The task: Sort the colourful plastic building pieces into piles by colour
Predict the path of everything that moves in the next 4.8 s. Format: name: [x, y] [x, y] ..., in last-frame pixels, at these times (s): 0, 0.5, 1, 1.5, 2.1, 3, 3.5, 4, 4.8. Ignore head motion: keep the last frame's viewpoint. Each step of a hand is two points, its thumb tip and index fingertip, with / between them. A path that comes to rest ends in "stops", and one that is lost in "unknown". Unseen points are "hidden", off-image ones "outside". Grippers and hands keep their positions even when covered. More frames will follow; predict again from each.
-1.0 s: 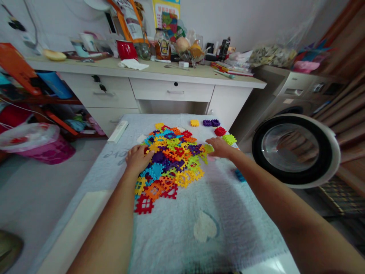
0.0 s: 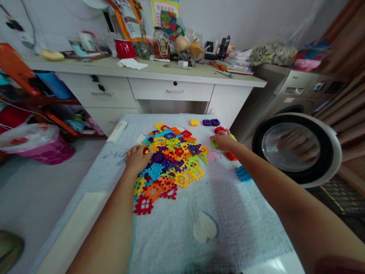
lime green openwork plastic tile: [204, 158] [204, 158] [199, 156] [205, 152] [210, 150] [230, 136] stops
right hand: [219, 146]/[210, 141] [205, 153]/[205, 149] [200, 159]/[198, 156] [207, 153]/[209, 150] [212, 155]/[213, 147] [235, 138]/[235, 137] [231, 142]/[230, 134] [208, 148]/[206, 147] [202, 140]/[199, 141]

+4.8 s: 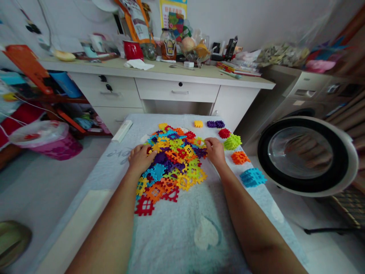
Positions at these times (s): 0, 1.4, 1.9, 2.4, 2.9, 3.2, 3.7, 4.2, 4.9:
lime green openwork plastic tile: [199, 142] hidden [215, 145] [218, 145] [219, 145] [221, 146] [221, 146] [221, 146] hidden
lime green window plastic tile: hidden [195, 163] [195, 163] [195, 163] [195, 163] [196, 163] [198, 163] [202, 166] [214, 152]
right hand: [206, 142]/[203, 143] [224, 144]/[219, 140] [219, 148]/[212, 143] [220, 151]/[217, 144] [212, 150]/[210, 143] [195, 180]/[193, 169] [205, 164]/[201, 169] [200, 172]/[200, 161] [213, 157]/[210, 147]

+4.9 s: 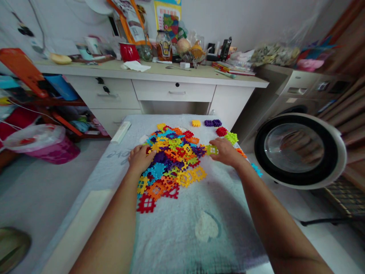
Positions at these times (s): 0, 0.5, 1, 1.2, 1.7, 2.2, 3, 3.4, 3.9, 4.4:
lime green window plastic tile: [212, 150] [216, 142] [217, 143] [218, 143] [218, 143] [218, 143] [218, 143] [218, 143] [218, 143] hidden
lime green solid plastic tile: hidden hidden hidden [190, 161] [190, 161] [190, 161] [190, 162] [190, 160] [189, 163] [202, 147]
right hand: [211, 155]/[208, 145] [218, 146]/[215, 139] [205, 153]/[201, 149] [196, 161]/[196, 151] [190, 164]/[189, 155] [192, 160]/[191, 161] [195, 163]/[193, 164] [192, 166]/[189, 158] [189, 171]/[187, 157] [203, 154]/[200, 144]

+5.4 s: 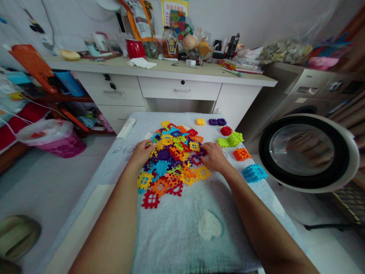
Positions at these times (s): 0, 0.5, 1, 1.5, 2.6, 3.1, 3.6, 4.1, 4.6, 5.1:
purple plastic tile: [202, 151] [202, 151] [201, 148] [205, 140] hidden [220, 119] stops
purple plastic tile: hidden hidden hidden hidden hidden hidden hidden hidden [193, 134] [199, 139]
right hand: [201, 157]/[199, 148] [200, 152]/[198, 153] [201, 154]/[198, 150] [205, 143]/[202, 140] unknown

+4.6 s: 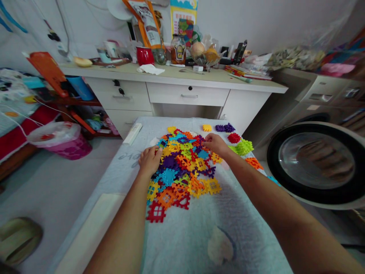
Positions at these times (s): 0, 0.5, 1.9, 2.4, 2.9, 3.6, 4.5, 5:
purple plastic tile: [201, 142] [207, 147] [230, 125] stops
yellow window plastic tile: [216, 158] [216, 158] [216, 158] [216, 158] [216, 158] [217, 159] [216, 143] [206, 126]
right hand: [204, 144]/[205, 144] [211, 151]/[207, 149] [234, 128]/[236, 127] [233, 127]/[236, 126] [219, 133]/[218, 132] [221, 159]/[217, 157] [217, 149]/[214, 140] [210, 128]/[207, 123]

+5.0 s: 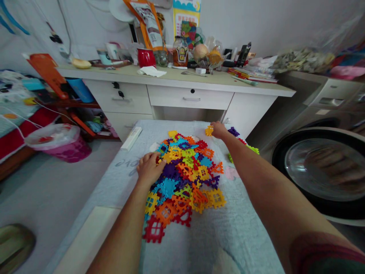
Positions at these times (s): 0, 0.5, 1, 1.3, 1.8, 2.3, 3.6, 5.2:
orange plastic tile: hidden hidden hidden [186, 157] [188, 163] [195, 170] [218, 170] [261, 169]
left hand: [163, 160]/[160, 154] [163, 158]/[159, 153] [157, 154]/[156, 151] [158, 154]/[157, 152] [160, 155]/[158, 152] [162, 158]/[159, 154] [162, 160]/[157, 154] [160, 175]/[158, 170]
right hand: [213, 132]/[210, 127] [202, 134]/[200, 134] [188, 148]/[186, 145] [187, 159]/[185, 155] [207, 158]/[204, 154] [198, 172]/[192, 171] [212, 175]/[212, 168] [267, 176]/[255, 163]

